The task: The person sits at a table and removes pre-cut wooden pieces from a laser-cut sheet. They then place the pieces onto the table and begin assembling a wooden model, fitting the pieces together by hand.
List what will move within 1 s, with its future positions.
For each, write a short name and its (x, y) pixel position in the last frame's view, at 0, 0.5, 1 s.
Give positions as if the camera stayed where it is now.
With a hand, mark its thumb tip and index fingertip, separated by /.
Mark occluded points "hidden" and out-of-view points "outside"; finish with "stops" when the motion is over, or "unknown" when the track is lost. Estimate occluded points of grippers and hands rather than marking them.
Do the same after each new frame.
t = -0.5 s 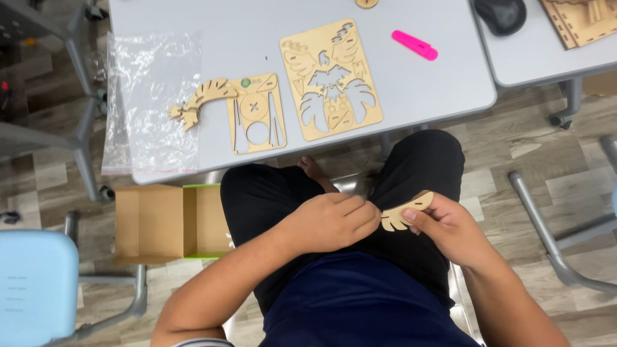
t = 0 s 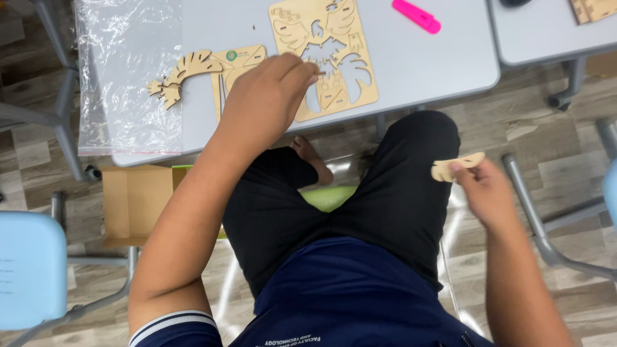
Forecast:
small wooden wing piece: (457, 167) (421, 149) (419, 150)
left hand: (309, 86)/(308, 76) outside outside
right hand: (455, 166)/(451, 163) (416, 146)/(422, 149) (414, 146)/(420, 152)

